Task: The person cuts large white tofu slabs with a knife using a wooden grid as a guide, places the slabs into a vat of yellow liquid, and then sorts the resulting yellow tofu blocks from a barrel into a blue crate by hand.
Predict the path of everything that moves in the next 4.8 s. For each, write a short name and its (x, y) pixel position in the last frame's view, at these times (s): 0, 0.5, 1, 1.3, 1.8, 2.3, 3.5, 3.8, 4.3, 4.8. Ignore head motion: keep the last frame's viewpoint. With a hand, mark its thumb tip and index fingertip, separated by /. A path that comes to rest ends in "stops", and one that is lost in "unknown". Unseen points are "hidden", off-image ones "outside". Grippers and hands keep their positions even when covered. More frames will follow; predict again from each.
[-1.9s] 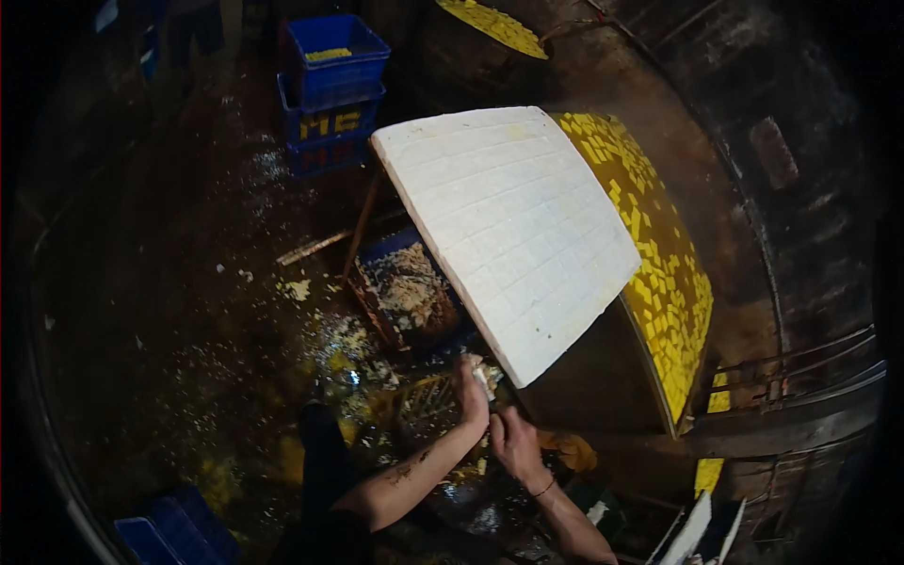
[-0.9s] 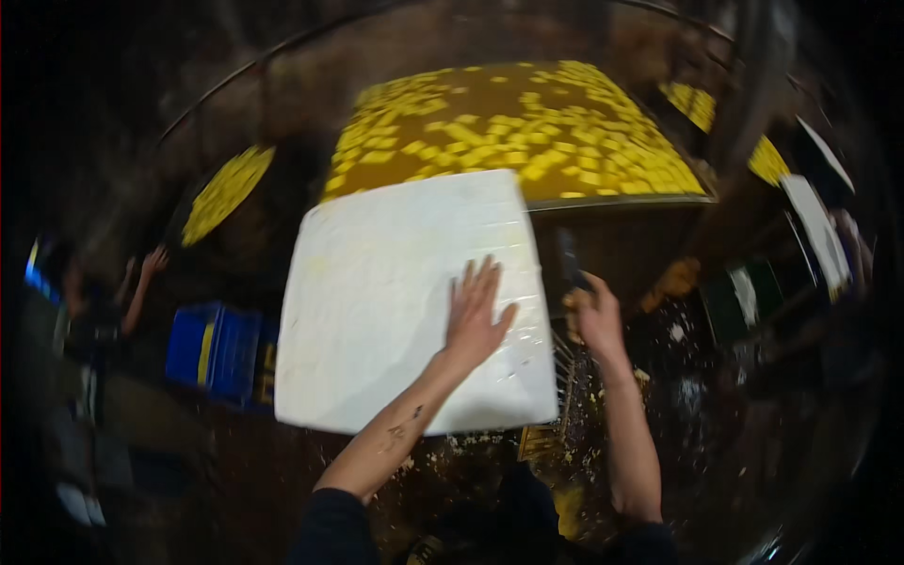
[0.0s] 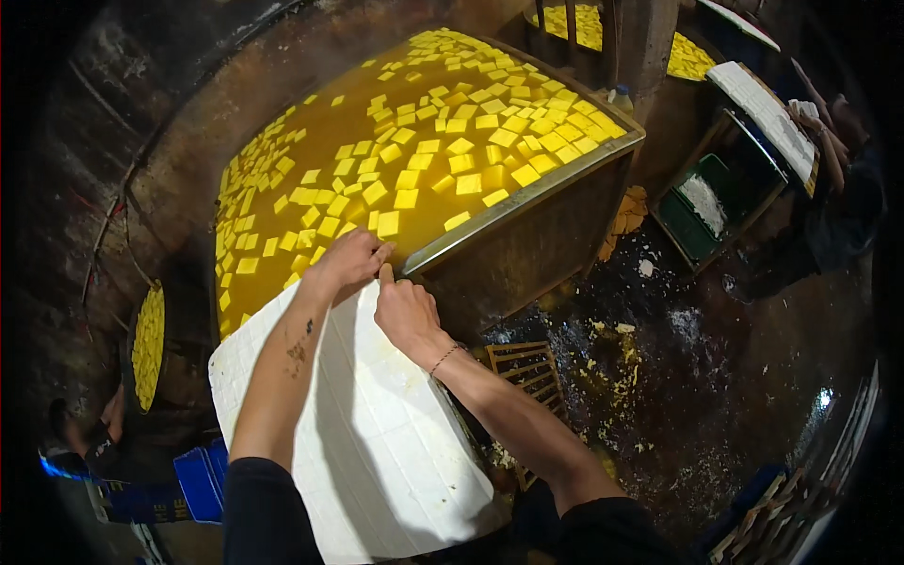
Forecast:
black-handled knife: (387, 268) (443, 384) (498, 482) (539, 473) outside outside (233, 410) (259, 479) (323, 564) outside
white tofu trimming: hidden hidden (497, 406) (523, 437) outside hidden hidden hidden hidden hidden
white tofu trimming: hidden hidden hidden hidden hidden hidden hidden (254, 435) (341, 478) (418, 502)
left hand: (387, 245)/(377, 247) (426, 341)/(418, 332) (499, 425)/(483, 415) (524, 459)/(514, 452) outside (316, 503)/(323, 499) (240, 375)/(244, 371) (251, 436)/(256, 434) (307, 523)/(319, 524) (393, 500)/(416, 499)
right hand: (391, 298)/(392, 273) (459, 425)/(461, 388) (513, 510)/(515, 479) (562, 506)/(553, 482) outside outside (240, 433)/(240, 426) (264, 496)/(261, 488) outside outside

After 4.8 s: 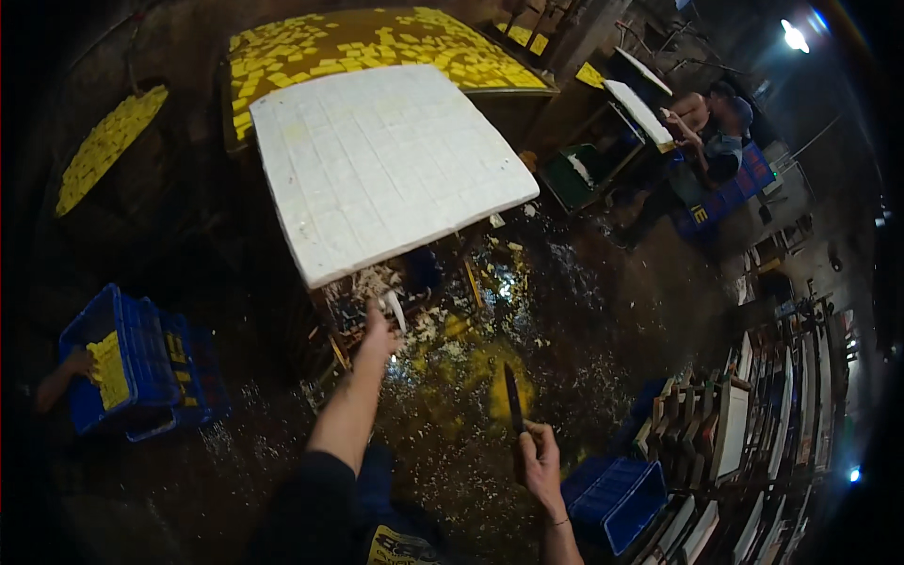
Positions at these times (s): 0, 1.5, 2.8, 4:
black-handled knife: (514, 405) (578, 130) (523, 166) (550, 145)
wooden slatted cutting grid: (331, 346) (410, 198) (371, 175) (376, 175)
left hand: (374, 302)/(388, 315) (345, 326)/(350, 334) (309, 207)/(296, 200) (352, 297)/(334, 305)
right hand: (522, 436)/(521, 427) (567, 142)/(556, 151) (518, 186)/(514, 180) (538, 174)/(539, 161)

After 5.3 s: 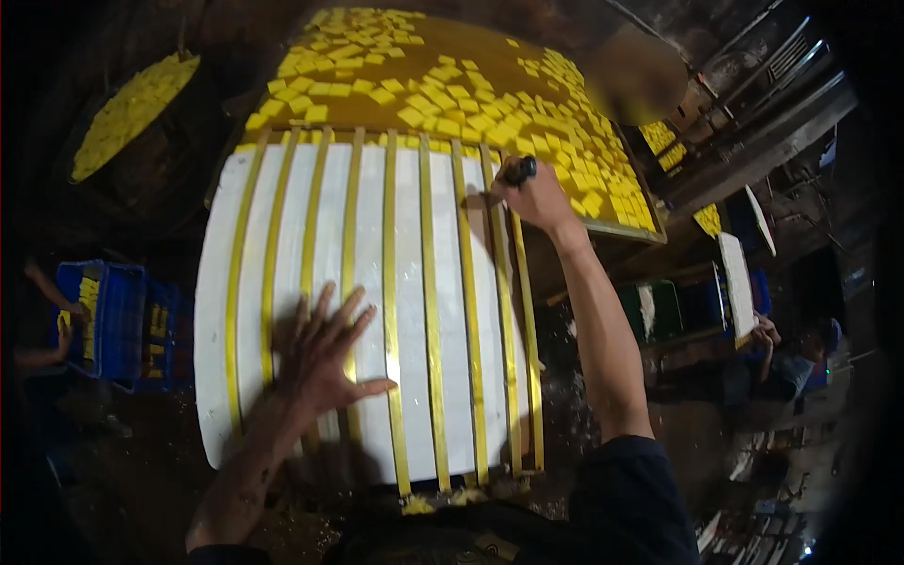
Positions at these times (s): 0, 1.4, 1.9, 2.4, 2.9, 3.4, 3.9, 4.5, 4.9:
black-handled knife: (508, 179) (449, 219) (446, 467) (384, 224) (344, 137) (351, 476) (317, 200) (290, 125) (267, 481)
wooden slatted cutting grid: (388, 304) (327, 301) (316, 300) (307, 299) (284, 297) (275, 304) (259, 297) (272, 303) (268, 300)
right hand: (491, 187)/(499, 183) (428, 222)/(440, 225) (436, 458)/(445, 451) (367, 243)/(391, 236) (331, 149)/(340, 146) (332, 478)/(344, 470) (304, 216)/(312, 211) (282, 133)/(294, 128) (252, 477)/(262, 474)

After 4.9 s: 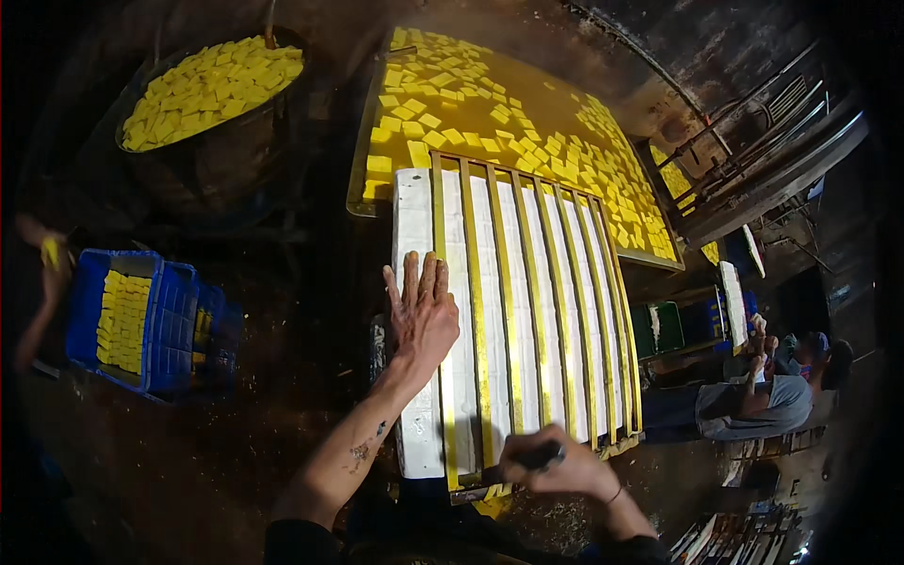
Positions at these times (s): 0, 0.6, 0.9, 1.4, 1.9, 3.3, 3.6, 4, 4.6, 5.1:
black-handled knife: (525, 459) (450, 234) (465, 459) (578, 205) (609, 131) hidden (560, 404) (726, 310) (631, 229) (576, 213)
wooden slatted cutting grid: (534, 314) (514, 327) (522, 367) (526, 320) (536, 292) hidden (499, 476) (499, 476) hidden hidden
wooden slatted cutting grid: hidden hidden hidden hidden hidden hidden (560, 384) (657, 349) (544, 307) (502, 324)
left hand: (447, 299)/(438, 266) (446, 332)/(424, 293) (403, 450)/(357, 406) (439, 513)/(424, 489) (509, 506)/(499, 494) outside (494, 546)/(479, 544) (609, 454)/(602, 446) (553, 436)/(548, 432) (538, 445)/(526, 459)
right hand: (510, 462)/(512, 457) (436, 239)/(451, 235) (467, 459)/(477, 458) (571, 227)/(581, 232) (577, 150)/(573, 144) (516, 419)/(523, 412) (556, 406)/(558, 399) (723, 317)/(707, 315) (627, 245)/(614, 235) (579, 232)/(565, 222)

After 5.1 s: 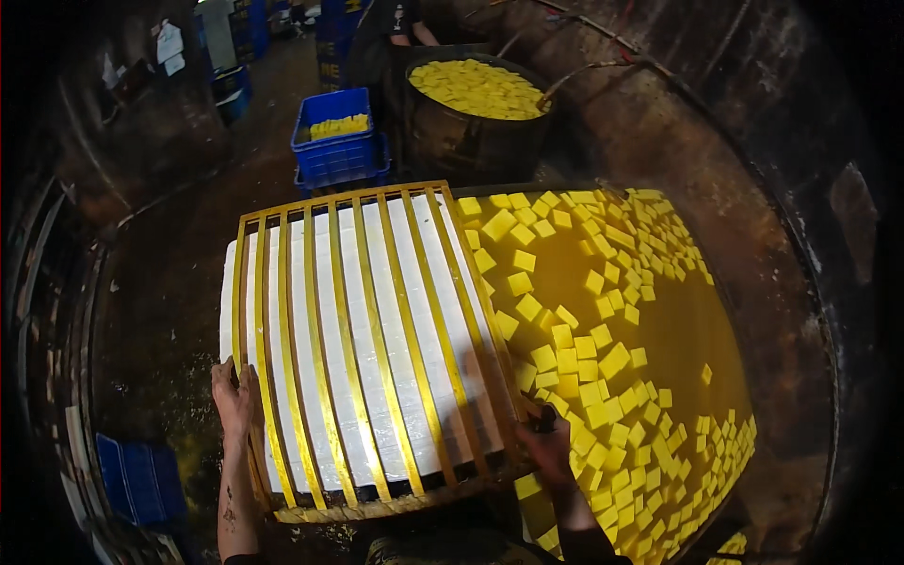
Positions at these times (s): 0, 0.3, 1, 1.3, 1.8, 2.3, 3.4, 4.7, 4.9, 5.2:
black-handled knife: (542, 418) (535, 415) (539, 407) (542, 404) (568, 393) (469, 471) (535, 447) (397, 190) (448, 398) (352, 236)
wooden slatted cutting grid: (364, 346) (366, 340) (372, 336) (350, 348) (359, 344) (342, 352) (365, 343) (335, 320) (325, 325) (338, 328)
left hand: (242, 369)/(234, 361) (241, 370)/(232, 363) (254, 391)/(239, 375) (275, 498)/(266, 495) (288, 498)/(283, 494) (394, 478)/(385, 453) (378, 367)/(346, 316) (380, 372)/(350, 320) (370, 372)/(340, 322) (266, 324)/(252, 299)
right hand: (515, 430)/(522, 409) (511, 424)/(516, 409) (517, 413)/(521, 397) (519, 413)/(524, 390) (550, 394)/(557, 379) (490, 450)/(469, 452) (529, 444)/(531, 442) (382, 204)/(391, 203) (426, 398)/(435, 403) (346, 239)/(355, 243)

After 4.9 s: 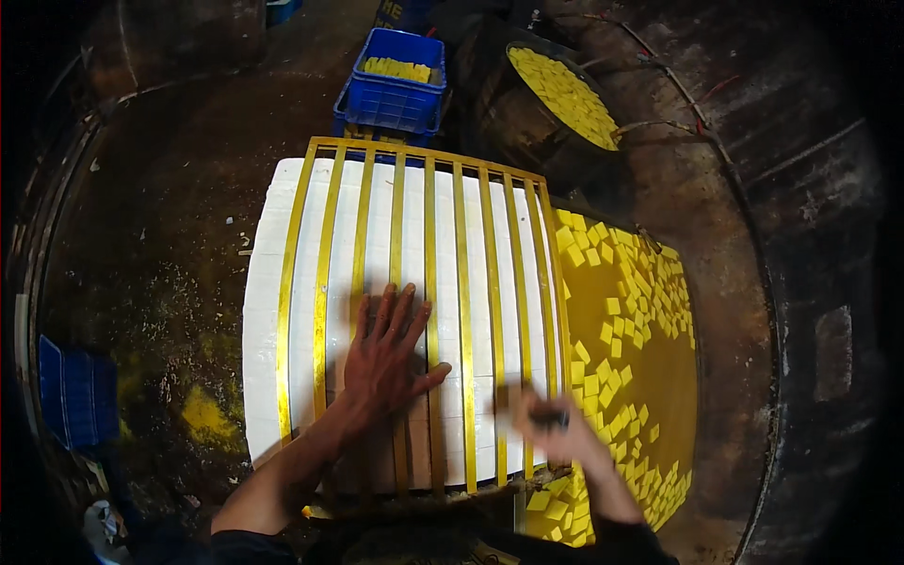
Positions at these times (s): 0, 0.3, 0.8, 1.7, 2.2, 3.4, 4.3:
black-handled knife: (534, 415) (504, 227) (497, 481) (425, 275) (428, 483) (369, 144) (343, 507)
wooden slatted cutting grid: (424, 311) (424, 312) (426, 315) (398, 312) (405, 315) (387, 312) (397, 322)
left hand: (447, 369)/(424, 304) (319, 277)/(306, 239) (300, 274)/(297, 238) (297, 282)/(292, 246) (311, 278)/(307, 242) (321, 282)/(316, 245) (320, 275)/(313, 239)
right hand: (513, 411)/(514, 416) (500, 229)/(500, 234) (489, 475)/(488, 463) (406, 278)/(417, 282) (409, 467)/(412, 464) (355, 140)/(367, 136) (332, 501)/(338, 499)

